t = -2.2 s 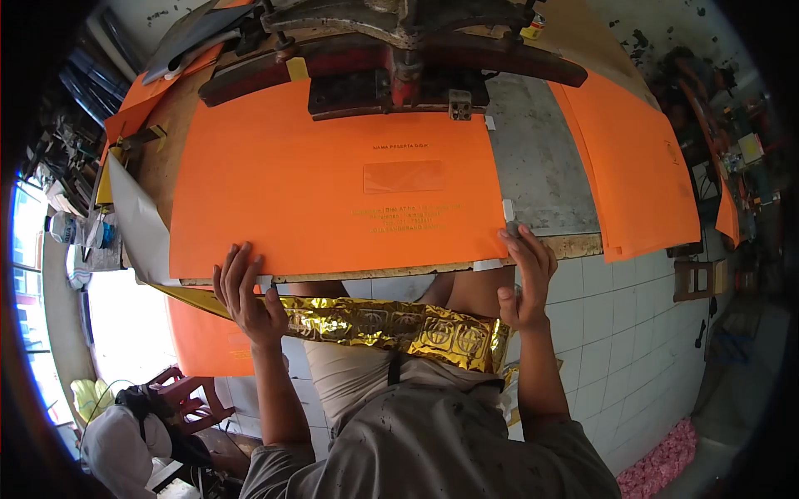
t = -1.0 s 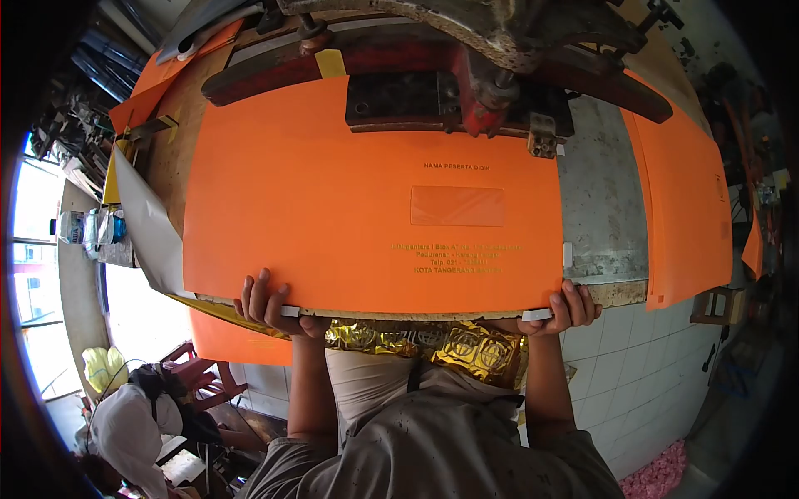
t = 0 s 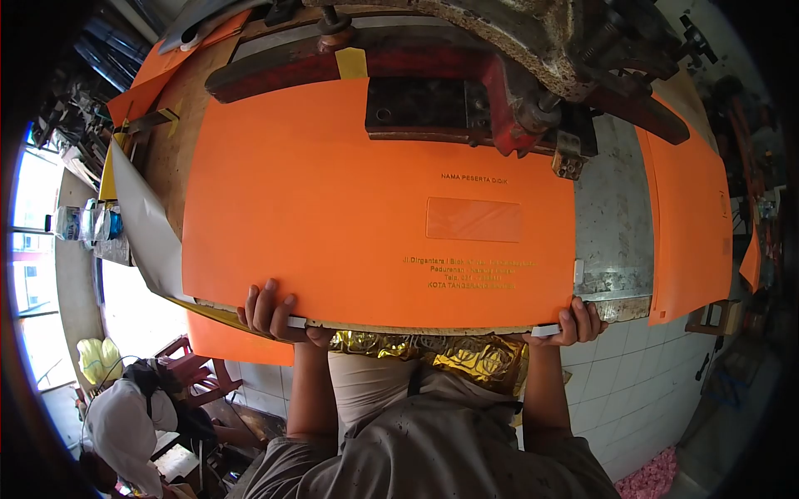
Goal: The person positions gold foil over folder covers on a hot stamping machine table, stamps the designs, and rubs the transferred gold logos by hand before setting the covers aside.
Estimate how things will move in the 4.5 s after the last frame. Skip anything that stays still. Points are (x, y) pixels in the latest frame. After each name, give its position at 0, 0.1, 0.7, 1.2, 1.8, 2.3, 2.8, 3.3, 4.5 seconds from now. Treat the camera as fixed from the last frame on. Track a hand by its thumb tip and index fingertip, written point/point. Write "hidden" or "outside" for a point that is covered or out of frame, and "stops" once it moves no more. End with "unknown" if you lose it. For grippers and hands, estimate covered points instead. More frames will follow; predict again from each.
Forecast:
right hand: (535, 344)/(557, 311) (533, 344)/(557, 312) (534, 339)/(558, 310) (545, 332)/(566, 308) (535, 352)/(575, 329) (537, 336)/(571, 313) (538, 333)/(564, 303) stops

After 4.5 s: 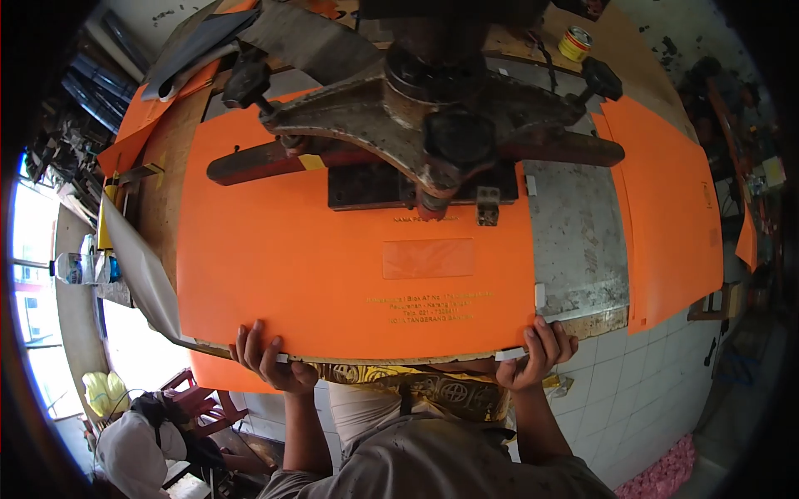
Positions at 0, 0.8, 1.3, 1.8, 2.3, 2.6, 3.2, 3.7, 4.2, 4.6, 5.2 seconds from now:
gold foil strip: (356, 373) (356, 373) (356, 373) (356, 373) (356, 373) (312, 357) (328, 399) (358, 300) (381, 211) (361, 182) (358, 177)
left hand: (295, 363)/(275, 338) (299, 364)/(278, 337) (300, 366)/(279, 339) (301, 364)/(279, 339) (224, 359)/(186, 368) (220, 350)/(212, 334) (190, 410)/(159, 382) (165, 264)/(152, 246) (189, 231)/(183, 203) (192, 214)/(193, 192) (199, 212)/(201, 194)
right hand: (509, 359)/(530, 328) (520, 359)/(531, 321) (520, 361)/(531, 326) (520, 360)/(531, 323) (490, 393)/(495, 384) (426, 393)/(431, 372) (544, 466)/(563, 448) (641, 341)/(641, 344) (652, 216)/(659, 217) (642, 165)/(647, 167) (638, 156)/(646, 160)

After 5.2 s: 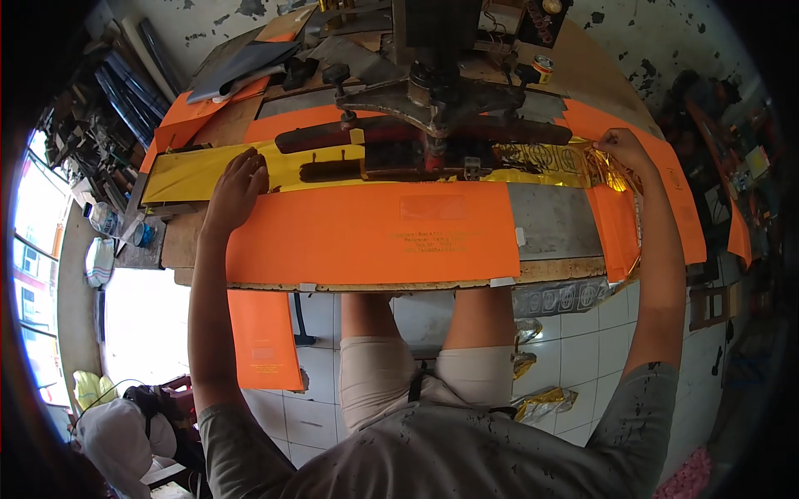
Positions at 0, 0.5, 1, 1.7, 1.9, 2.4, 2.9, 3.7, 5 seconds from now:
gold foil strip: (381, 163) (376, 161) (367, 167) (367, 167) (367, 167) (373, 170) (376, 185) (377, 202) (379, 159)
left hand: (261, 169)/(260, 161) (243, 181)/(241, 164) (313, 329)/(323, 317) (406, 350)/(415, 347) (405, 350)/(414, 347) (333, 353)/(347, 347) (253, 218)/(241, 197) (245, 210)/(241, 192) (256, 174)/(253, 159)
right hand: (596, 145)/(603, 147) (605, 139)/(609, 137) (553, 212)/(556, 197) (551, 211)/(551, 189) (547, 210)/(552, 185) (546, 188)/(545, 174) (574, 189)/(570, 175) (562, 251)/(564, 237) (580, 167)/(579, 152)

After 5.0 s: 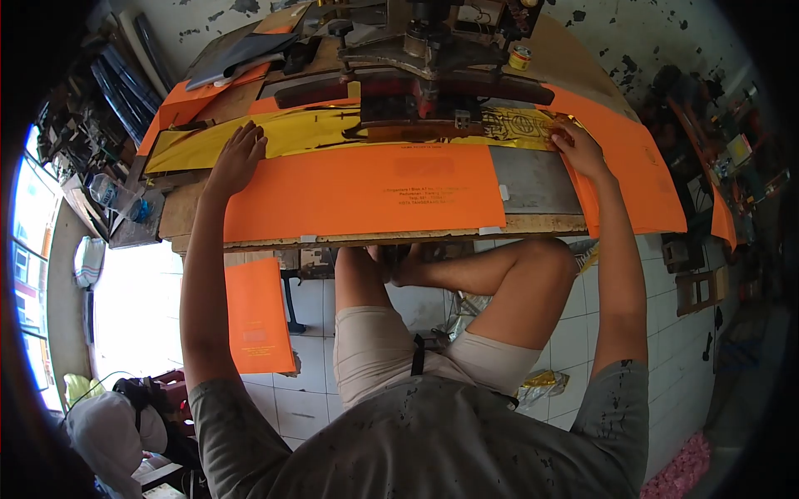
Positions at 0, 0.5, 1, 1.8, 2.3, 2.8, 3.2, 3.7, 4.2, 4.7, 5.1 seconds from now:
gold foil strip: (375, 127) (370, 129) (366, 128) (366, 128) (373, 136) (361, 228) (371, 283) (366, 286) (370, 247) (359, 242) (332, 311)
left hand: (261, 140)/(257, 130) (261, 138)/(258, 128) (215, 163)/(229, 142) (391, 321)/(404, 319) (389, 323)/(401, 320) (458, 339)/(460, 291) (459, 354)/(474, 306) (453, 348)/(468, 294) (429, 319)/(437, 281) (420, 307)/(419, 268) (292, 314)/(293, 288)
right hand: (556, 136)/(555, 125) (554, 135)/(554, 125) (557, 144)/(553, 132) (514, 156)/(515, 141) (522, 162)/(521, 147) (549, 340)/(548, 309) (502, 390)/(498, 372) (538, 311)/(532, 254) (569, 294)/(574, 291) (556, 296)/(562, 295) (494, 350)/(489, 334)

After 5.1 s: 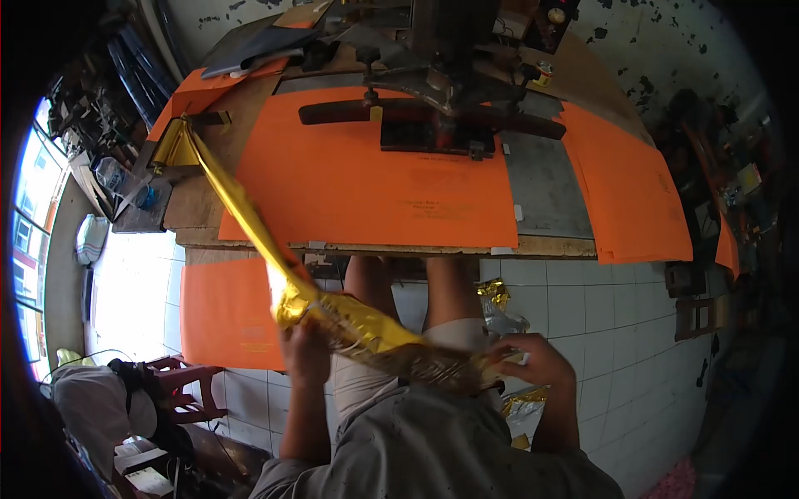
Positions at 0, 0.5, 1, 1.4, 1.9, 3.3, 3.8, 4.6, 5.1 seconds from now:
orange folder cover: (375, 172) (375, 172) (375, 172) (375, 172) (364, 170) (382, 221) (384, 211) stops
gold foil strip: (337, 322) (325, 366) (328, 298) stops
left hand: (296, 321)/(298, 294) (199, 326)/(207, 310) (203, 322)/(196, 316) (275, 253)/(251, 224) (252, 216)/(224, 199) (366, 257)/(357, 217) (439, 269)/(439, 229) (423, 271)/(417, 229) (423, 270)/(414, 230)
right hand: (494, 370)/(491, 354) (535, 275)/(562, 253) (534, 279)/(562, 255) (528, 248)/(541, 227) (493, 213)/(514, 196) (502, 306)/(506, 290) (490, 271)/(500, 251) (441, 256)/(454, 213) (446, 249)/(456, 211)

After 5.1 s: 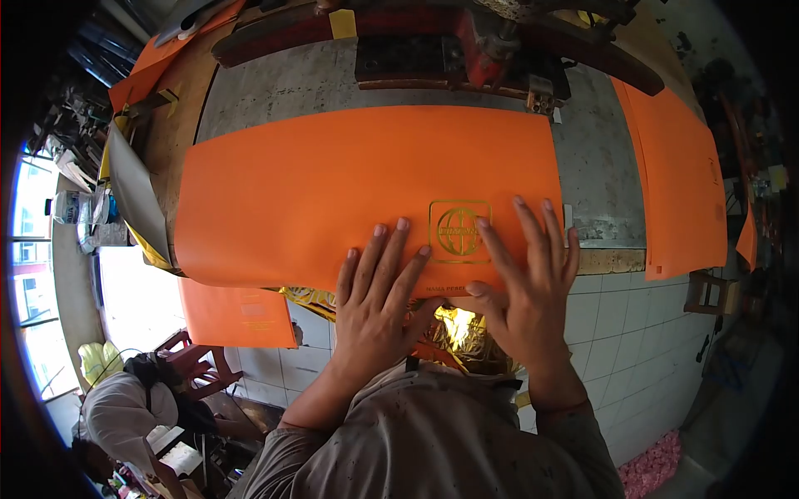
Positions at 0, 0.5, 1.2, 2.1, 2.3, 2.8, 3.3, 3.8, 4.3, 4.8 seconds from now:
orange folder cover: (372, 218) (371, 225) (372, 237) (369, 252) (370, 254) (370, 252) (369, 252) (367, 254) (367, 277) (388, 319)
left hand: (433, 300)/(421, 247) (434, 300)/(422, 249) (429, 310)/(419, 261) (464, 327)/(468, 281) (455, 323)/(451, 281) (465, 334)/(471, 286) (435, 322)/(435, 285) (412, 316)/(403, 278) (404, 336)/(390, 299) (222, 315)/(210, 293)
right hand: (466, 285)/(485, 223) (484, 279)/(509, 230) (532, 307)/(536, 297) (522, 323)/(527, 309) (522, 324)/(527, 311) (522, 322)/(526, 308) (524, 323)/(529, 310) (524, 325)/(531, 306) (545, 324)/(549, 283) (594, 351)/(608, 291)

